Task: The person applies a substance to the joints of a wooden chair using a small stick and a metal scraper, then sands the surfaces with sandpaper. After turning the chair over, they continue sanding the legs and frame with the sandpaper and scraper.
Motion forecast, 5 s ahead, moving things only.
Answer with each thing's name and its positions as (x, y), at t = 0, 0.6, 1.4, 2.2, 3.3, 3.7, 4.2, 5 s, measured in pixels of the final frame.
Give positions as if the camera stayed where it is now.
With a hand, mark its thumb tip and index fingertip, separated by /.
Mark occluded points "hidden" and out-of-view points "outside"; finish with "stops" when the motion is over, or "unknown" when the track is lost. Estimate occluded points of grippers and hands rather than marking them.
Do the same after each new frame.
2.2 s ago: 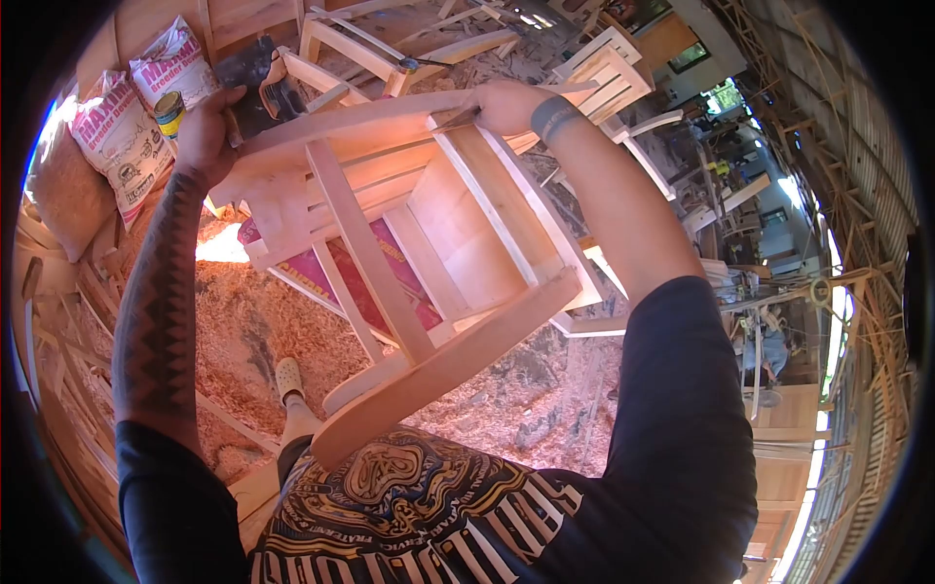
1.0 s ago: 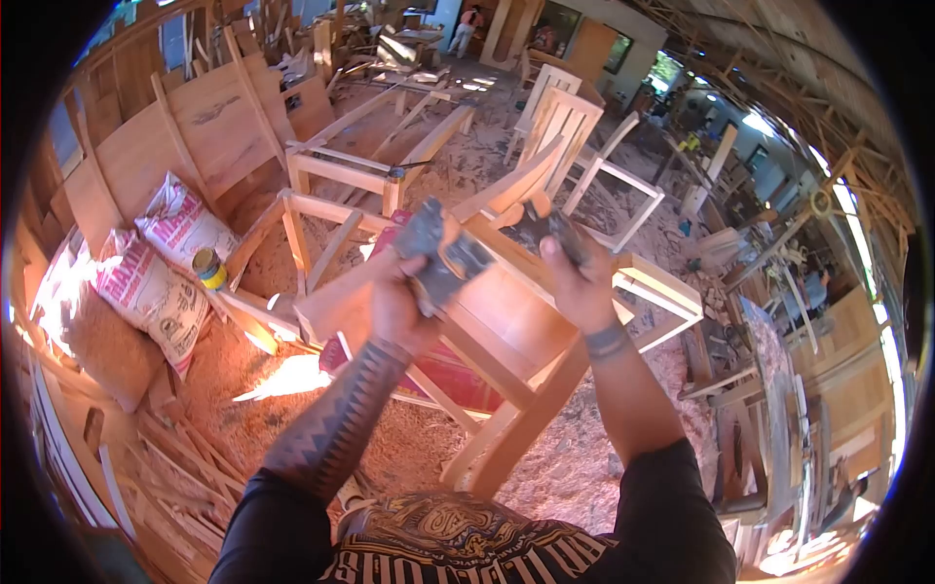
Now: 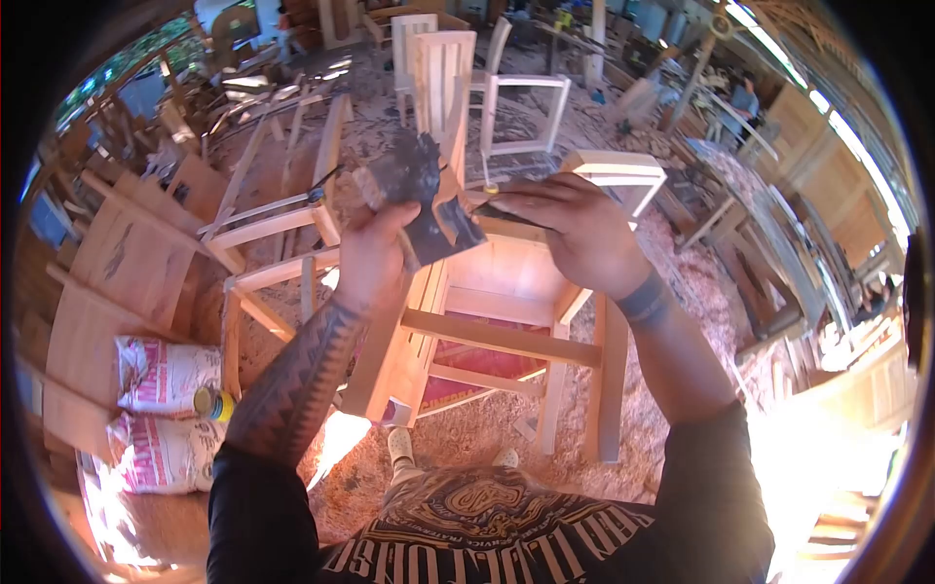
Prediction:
wide metal scraper with putty: (421, 200) (333, 221) (295, 268) (287, 296) (365, 244) (401, 273) (447, 248) (432, 252)
small dark putty blade: (504, 196) (469, 206) (561, 212) (469, 195) (386, 267) (443, 253) (448, 337) (496, 294)
left hand: (409, 207)/(419, 190) (318, 228)/(325, 218) (279, 277)/(285, 269) (271, 298)/(279, 288) (344, 250)/(367, 229) (388, 267)/(414, 257) (432, 250)/(439, 243) (406, 249)/(441, 230)
right hand: (546, 219)/(504, 197) (481, 220)/(477, 206) (561, 219)/(563, 219) (481, 195)/(475, 196) (393, 298)/(395, 253) (473, 294)/(446, 250) (476, 363)/(453, 327) (505, 335)/(503, 293)

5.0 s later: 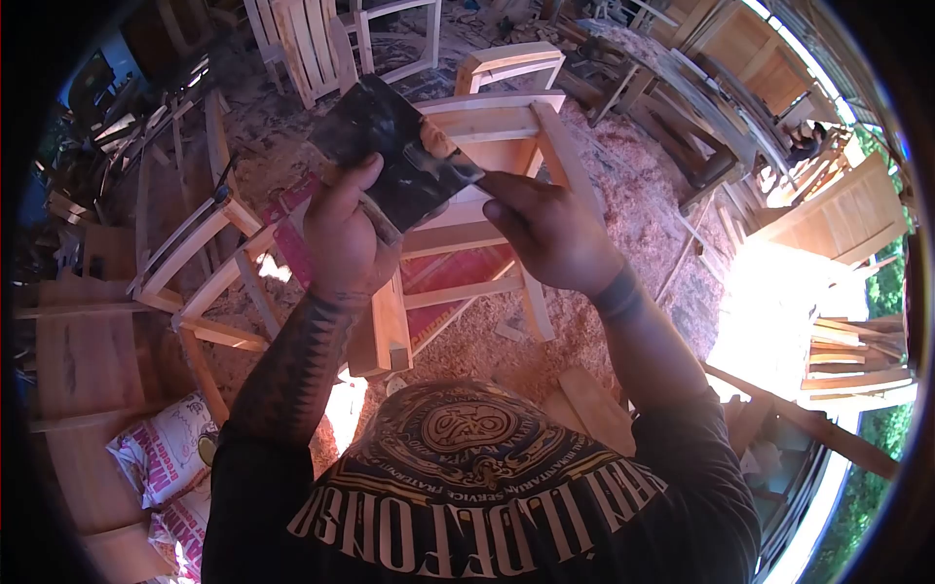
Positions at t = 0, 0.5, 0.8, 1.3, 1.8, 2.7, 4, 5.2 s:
wide metal scraper with putty: (396, 153) (410, 170) (410, 174) (373, 124) (373, 124) (374, 123) (374, 124) (219, 202)
small dark putty blade: (475, 177) (494, 201) (464, 196) (532, 101) (553, 132) (550, 123) (540, 126) (517, 128)
left hand: (369, 158)/(397, 131) (404, 171)/(418, 161) (403, 172)/(413, 168) (367, 131)/(373, 124) (371, 131)/(380, 124) (373, 131)/(381, 123) (371, 129)/(381, 126) (236, 212)/(227, 203)
right hand: (499, 214)/(481, 175) (541, 221)/(506, 195) (513, 220)/(471, 192) (542, 110)/(537, 106) (539, 107)/(548, 109) (524, 109)/(541, 107) (527, 113)/(534, 114) (507, 118)/(514, 117)

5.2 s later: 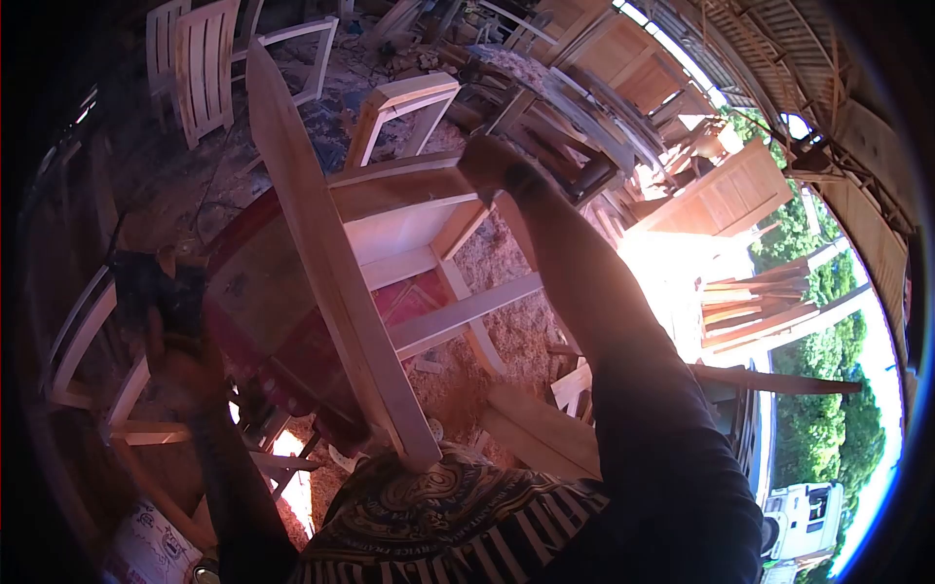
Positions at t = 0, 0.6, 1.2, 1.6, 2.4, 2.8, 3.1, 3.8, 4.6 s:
wide metal scraper with putty: (158, 296) (209, 264) (219, 350) (236, 345) (198, 321) (197, 320) (191, 325) (185, 317) (192, 325)
small dark putty blade: (476, 187) (462, 197) (447, 210) (426, 205) (385, 197) (515, 188) (499, 177) (516, 184) (486, 173)
left hand: (185, 308)/(166, 296) (238, 309)/(196, 280) (255, 384)/(213, 363) (248, 382)/(227, 357) (194, 343)/(187, 320) (210, 349)/(193, 323) (207, 355)/(181, 329) (194, 357)/(177, 325) (188, 360)/(184, 335)
right hand: (467, 177)/(472, 176) (380, 204)/(386, 201) (466, 209)/(438, 201) (424, 193)/(425, 192) (409, 199)/(383, 198) (509, 172)/(512, 171) (492, 163)/(498, 163) (508, 170)/(510, 171) (486, 179)/(487, 178)

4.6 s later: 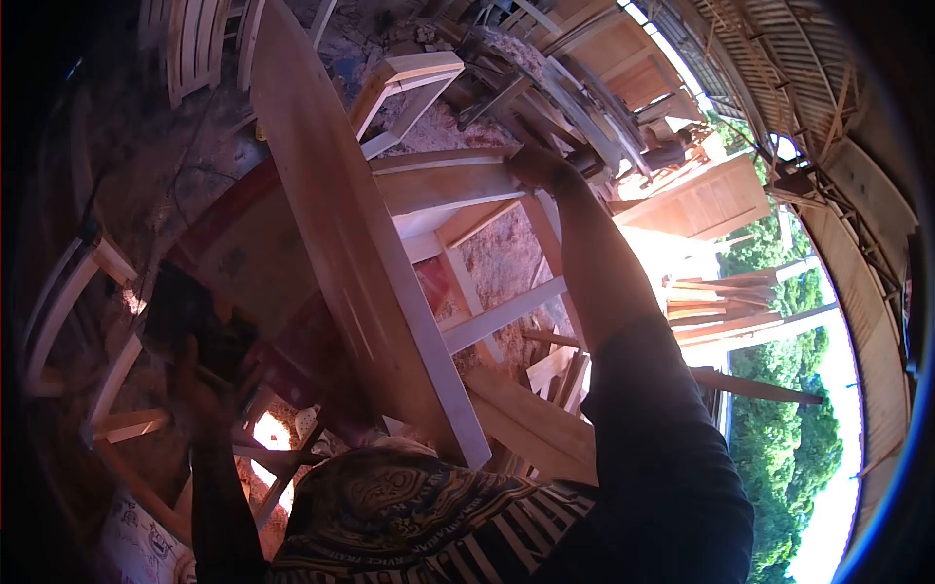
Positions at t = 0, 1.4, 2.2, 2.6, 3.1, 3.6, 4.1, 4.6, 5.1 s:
wide metal scraper with putty: (199, 323) (201, 343) (211, 317) (206, 330) (207, 332) (213, 323) (204, 336) (217, 328) (219, 334)
small dark putty blade: (516, 172) (502, 183) (516, 187) (519, 183) (523, 179) (540, 191) (536, 182) (515, 178) (467, 180)
left hand: (196, 364)/(190, 335) (203, 379)/(191, 352) (214, 351)/(202, 326) (199, 361)/(191, 333) (208, 367)/(195, 343) (196, 347)/(205, 332) (201, 380)/(194, 350) (206, 355)/(203, 332) (209, 358)/(214, 339)
right hand: (516, 179)/(515, 178) (505, 199)/(506, 189) (524, 185)/(516, 178) (516, 180)/(518, 179) (524, 173)/(525, 173) (544, 182)/(540, 184) (541, 171)/(535, 172) (513, 174)/(512, 170) (471, 177)/(468, 171)

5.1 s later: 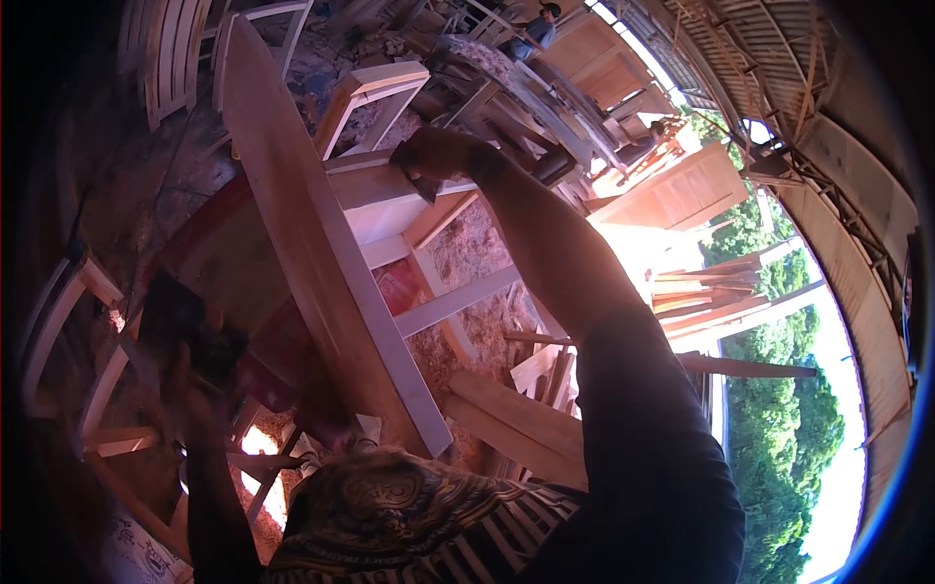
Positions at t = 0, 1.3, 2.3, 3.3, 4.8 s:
wide metal scraper with putty: (190, 328) (269, 296) (565, 290) (467, 204) (463, 222)
small dark putty blade: (418, 174) (386, 172) (609, 299) (435, 252) (451, 320)
left hand: (180, 349)/(186, 335) (245, 304)/(261, 273) (569, 293)/(562, 281) (466, 184)/(464, 172) (466, 187)/(466, 176)
right hand: (421, 171)/(418, 166) (386, 172)/(377, 163) (615, 324)/(618, 300) (446, 268)/(436, 260) (463, 321)/(449, 316)

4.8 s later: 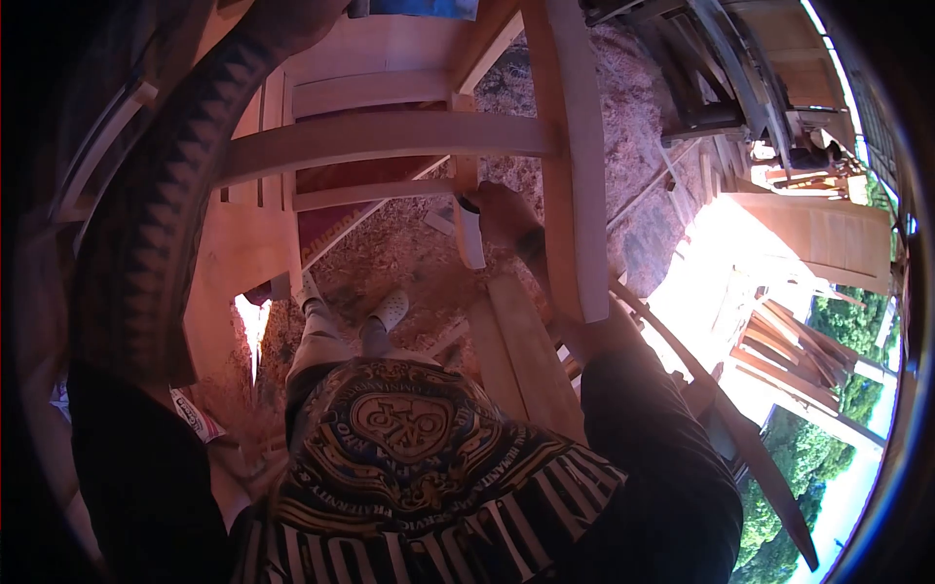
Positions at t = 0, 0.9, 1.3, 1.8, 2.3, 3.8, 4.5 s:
wide metal scraper with putty: (416, 6) (413, 13) (418, 4) (368, 13) hidden hidden (123, 49)
small dark putty blade: (467, 203) (476, 197) (471, 199) (464, 201) (472, 270) outside (720, 114)
right hand: (483, 211)/(468, 196) (494, 190)/(475, 180) (501, 140)/(481, 130) (483, 208)/(465, 200) (484, 279)/(470, 260) unknown

